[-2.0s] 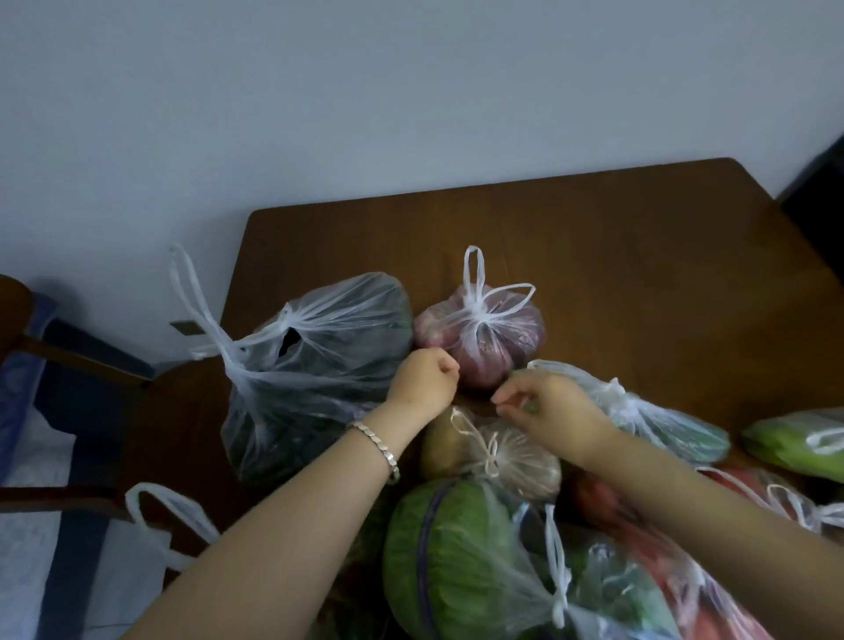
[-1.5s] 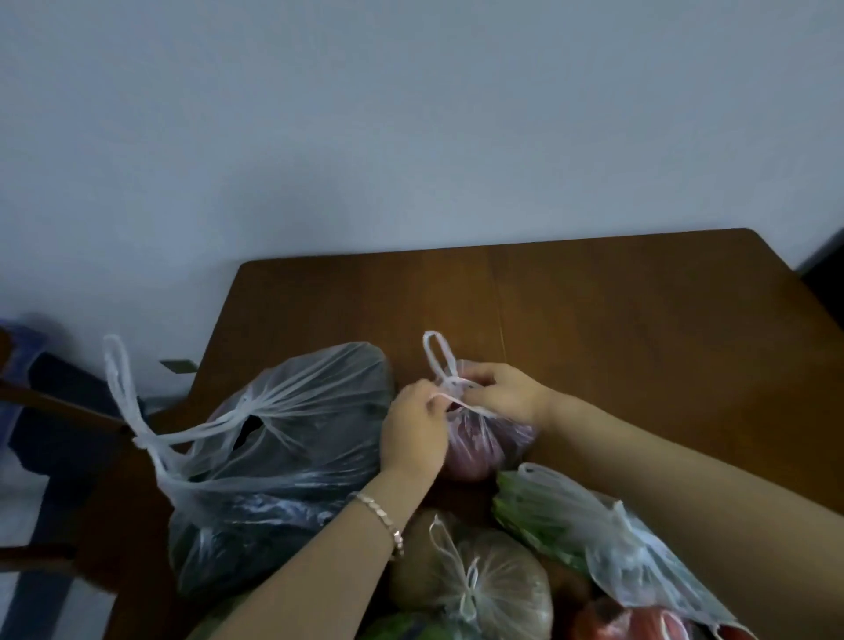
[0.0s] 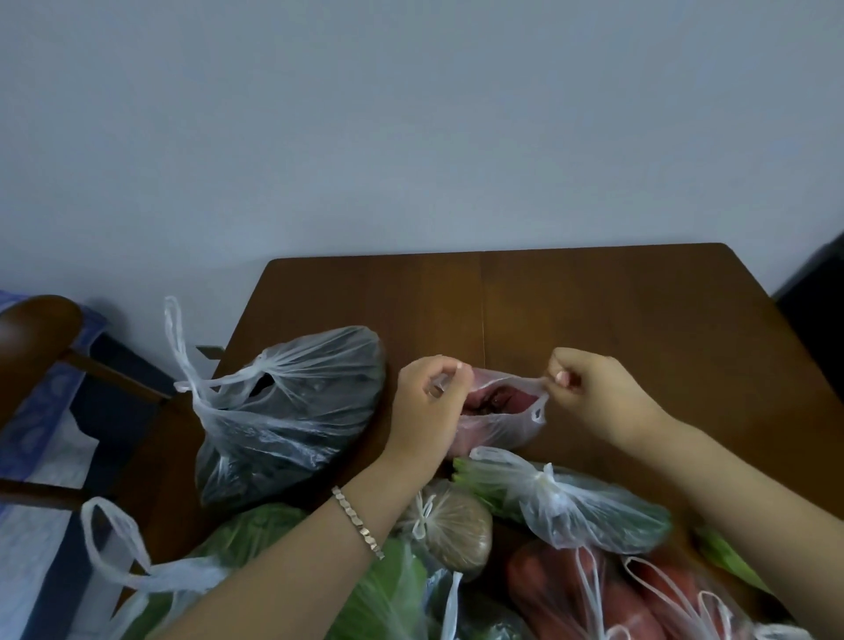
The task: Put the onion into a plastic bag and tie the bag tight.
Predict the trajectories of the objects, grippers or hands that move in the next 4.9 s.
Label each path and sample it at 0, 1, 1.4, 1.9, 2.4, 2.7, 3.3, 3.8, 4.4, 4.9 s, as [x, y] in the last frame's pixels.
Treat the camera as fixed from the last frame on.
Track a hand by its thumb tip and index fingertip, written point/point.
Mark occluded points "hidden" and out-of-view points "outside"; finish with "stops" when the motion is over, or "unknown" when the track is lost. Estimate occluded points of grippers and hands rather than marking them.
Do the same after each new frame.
plastic bag of red onions: [493, 412] [471, 409] [465, 409] [464, 411] [466, 409] [460, 402] [464, 400] [461, 408] stops
left hand: [466, 370]/[476, 378] [479, 393]/[478, 384] [475, 393]/[483, 388] [461, 382]/[471, 384] [452, 383]/[458, 386] [411, 370]/[417, 362] [462, 384]/[480, 389] [436, 391]/[460, 376] [454, 360]/[465, 380] [451, 391]/[453, 387]
right hand: [548, 381]/[565, 391] [476, 392]/[464, 386] [480, 378]/[476, 377] [479, 401]/[465, 387] [474, 381]/[470, 385] [482, 374]/[501, 397] [502, 358]/[503, 383] [459, 400]/[455, 408] [462, 398]/[456, 398] [459, 393]/[451, 398]

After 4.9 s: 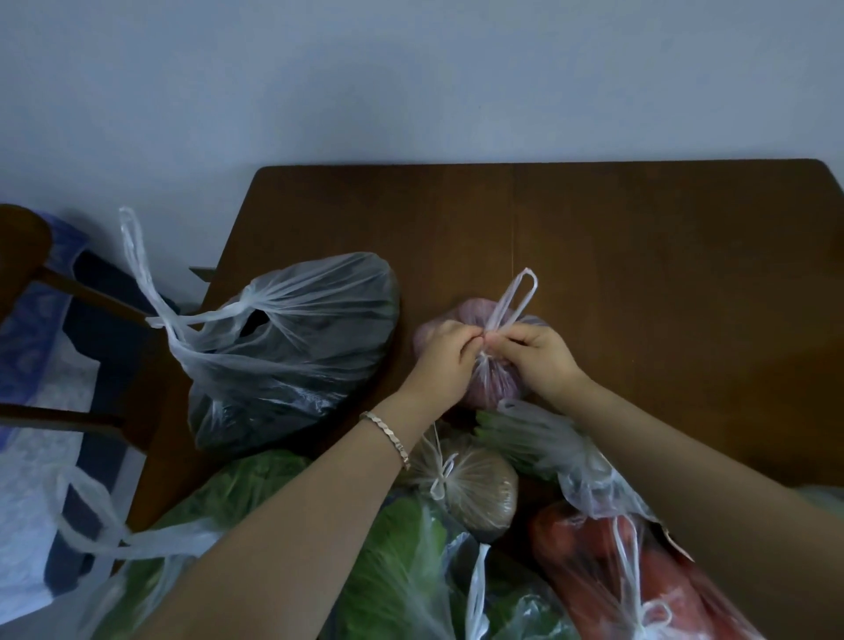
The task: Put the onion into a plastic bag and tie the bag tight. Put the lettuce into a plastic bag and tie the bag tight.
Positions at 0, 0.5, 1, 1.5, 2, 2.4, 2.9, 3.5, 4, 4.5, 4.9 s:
plastic bag of leafy lettuce with red print: [224, 521] [224, 521] [224, 521] [224, 521] [224, 521] [224, 521] [224, 521] [224, 521] [224, 521] outside [109, 597]
left hand: [477, 335]/[479, 330] [486, 340]/[485, 341] [481, 346]/[475, 345] [477, 354]/[477, 351] [469, 352]/[476, 351] [474, 355]/[478, 357] [470, 350]/[469, 356] [451, 350]/[459, 338] [256, 542]/[213, 486] [112, 534]/[121, 532] [94, 488]/[72, 492]
right hand: [487, 339]/[478, 344] [490, 328]/[489, 337] [489, 355]/[481, 332] [487, 351]/[486, 352] [482, 362]/[483, 355] [482, 369]/[477, 364] [490, 373]/[505, 385] [502, 387]/[502, 384] [340, 529]/[351, 514] [102, 585]/[133, 501] [136, 516]/[155, 534]

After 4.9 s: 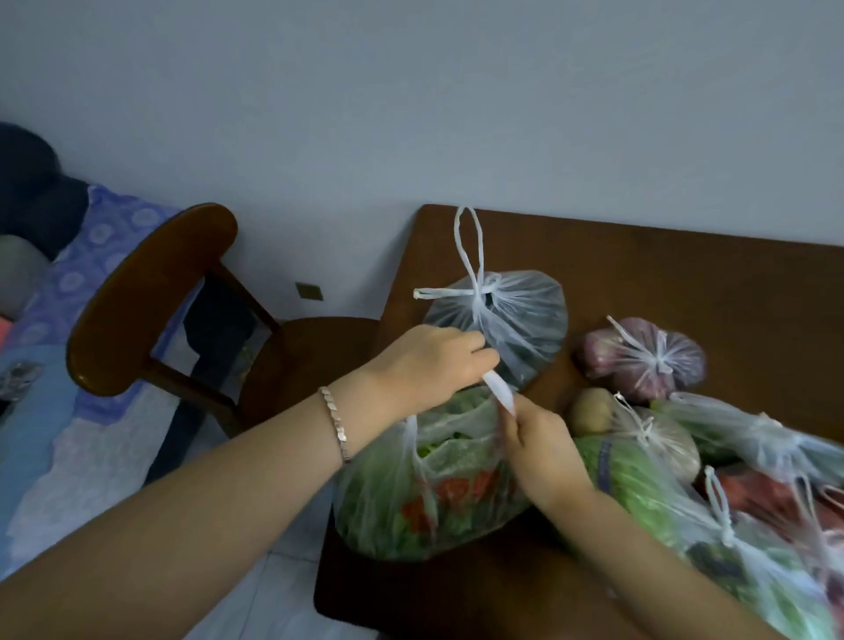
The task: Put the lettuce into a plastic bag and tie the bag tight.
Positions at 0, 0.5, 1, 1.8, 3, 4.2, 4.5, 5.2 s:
plastic bag of leafy lettuce with red print: [433, 475] [437, 477] [435, 479] [442, 472] [442, 479] [445, 476] [442, 475] [451, 481]
left hand: [466, 376]/[467, 372] [450, 476]/[423, 402] [466, 397]/[482, 448] [476, 413]/[492, 416] [430, 446]/[433, 431] [470, 435]/[479, 471] [446, 412]/[474, 433] [470, 389]/[487, 413]
right hand: [500, 398]/[491, 421] [521, 409]/[501, 406] [496, 395]/[477, 418] [476, 412]/[480, 420] [452, 450]/[461, 461] [488, 403]/[487, 437] [476, 443]/[464, 431] [449, 458]/[458, 486]

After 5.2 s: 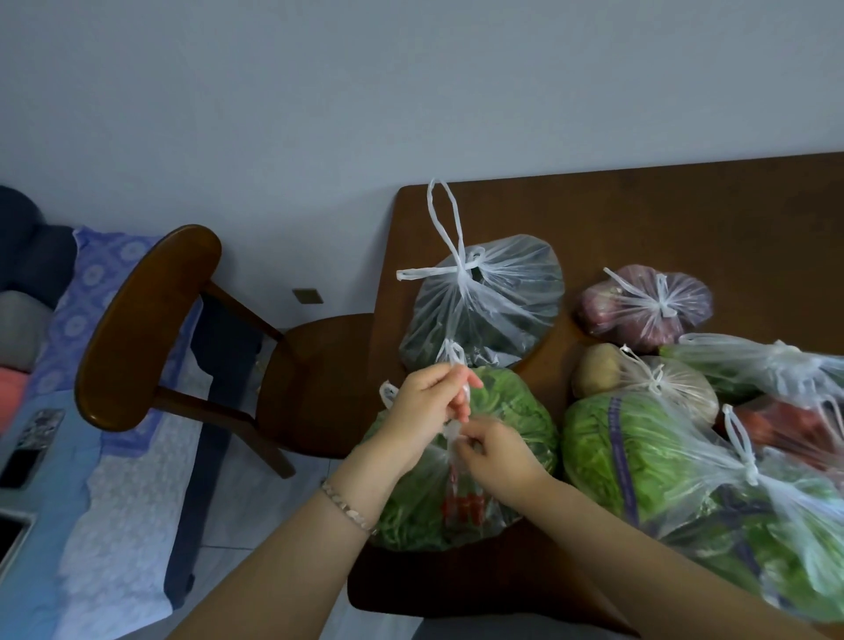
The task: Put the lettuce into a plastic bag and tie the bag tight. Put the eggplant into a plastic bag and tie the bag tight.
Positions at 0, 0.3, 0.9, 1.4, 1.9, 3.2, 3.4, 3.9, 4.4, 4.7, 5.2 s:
plastic bag of dark eggplants: [483, 303] [483, 303] [483, 303] [483, 303] [483, 303] [483, 303] [483, 303] [483, 303] [482, 302] [478, 303] [480, 320]
left hand: [463, 367]/[481, 388] [478, 408]/[474, 380] [470, 432]/[466, 440] [467, 442]/[461, 437] [466, 451]/[463, 459] [454, 437]/[458, 441] [455, 445]/[460, 451] [456, 298]/[439, 283] [430, 247]/[447, 257] [408, 226]/[428, 241] [433, 263]/[451, 284]
right hand: [455, 440]/[465, 466] [459, 433]/[452, 450] [460, 422]/[476, 416] [477, 448]/[444, 427] [467, 441]/[456, 437] [473, 471]/[485, 482] [478, 474]/[487, 486] [508, 291]/[502, 288] [484, 225]/[482, 246] [527, 198]/[519, 231] [540, 248]/[528, 282]

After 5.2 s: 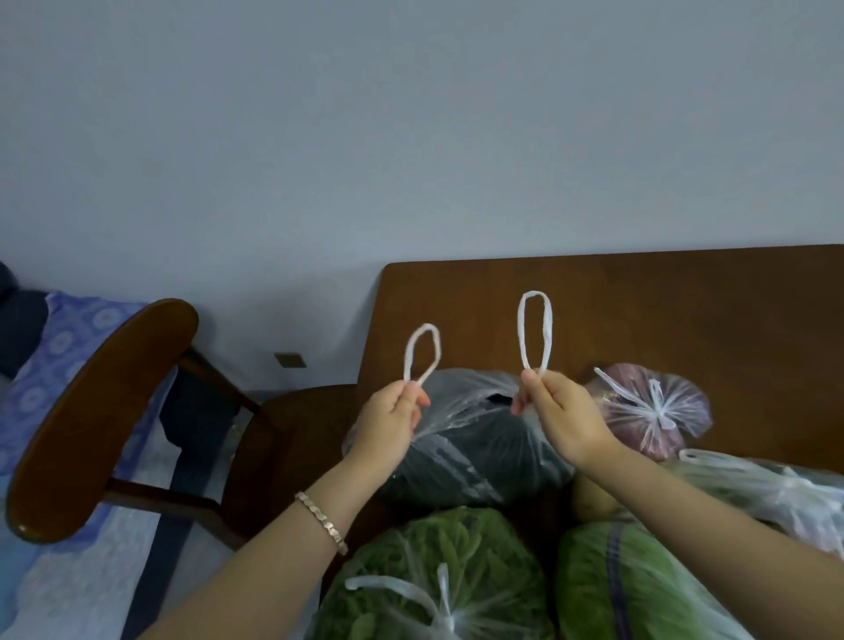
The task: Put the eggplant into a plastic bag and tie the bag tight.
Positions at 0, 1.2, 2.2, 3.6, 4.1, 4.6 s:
left hand: [410, 379]/[428, 405] [464, 374]/[478, 382] [457, 372]/[464, 389] [456, 437]/[457, 427] [410, 347]/[420, 362] [455, 381]/[460, 404]
right hand: [525, 369]/[512, 406] [468, 373]/[457, 397] [468, 405]/[462, 389] [482, 424]/[476, 418] [497, 337]/[506, 379] [502, 342]/[501, 359]

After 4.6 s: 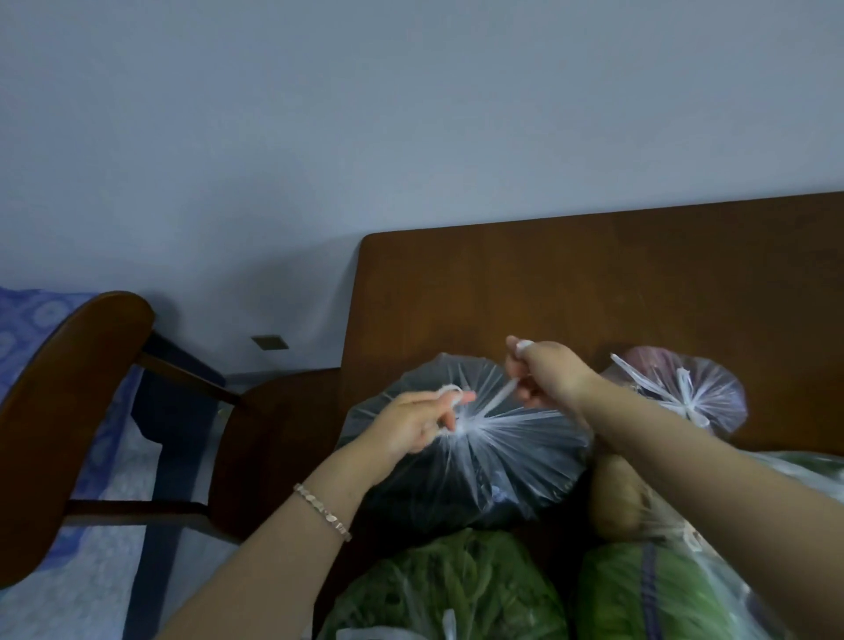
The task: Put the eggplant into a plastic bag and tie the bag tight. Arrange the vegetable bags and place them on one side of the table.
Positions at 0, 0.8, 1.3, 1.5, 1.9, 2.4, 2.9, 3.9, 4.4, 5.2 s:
plastic bag of red onions: [673, 395] [673, 395] [673, 395] [673, 395] [673, 395] [673, 395] [673, 395] [673, 395] [673, 395] [655, 402]
plastic bag of dark eggplants: [466, 439] [461, 449] [467, 448] [463, 443] [462, 446] [461, 446] [461, 448] [460, 448] [448, 445] [450, 388]
left hand: [453, 389]/[460, 421] [413, 360]/[430, 383] [454, 359]/[463, 362] [448, 397]/[449, 389] [452, 425]/[452, 430] [444, 424]/[446, 419] [435, 426]/[439, 424] [422, 422]/[429, 427] [459, 462]/[469, 414] [426, 329]/[431, 321]
right hand: [507, 338]/[509, 363] [453, 403]/[452, 428] [436, 419]/[439, 442] [446, 414]/[434, 428] [446, 411]/[443, 424] [446, 436]/[437, 427] [443, 439]/[443, 432] [448, 461]/[454, 453] [576, 436]/[575, 432] [657, 405]/[648, 386]

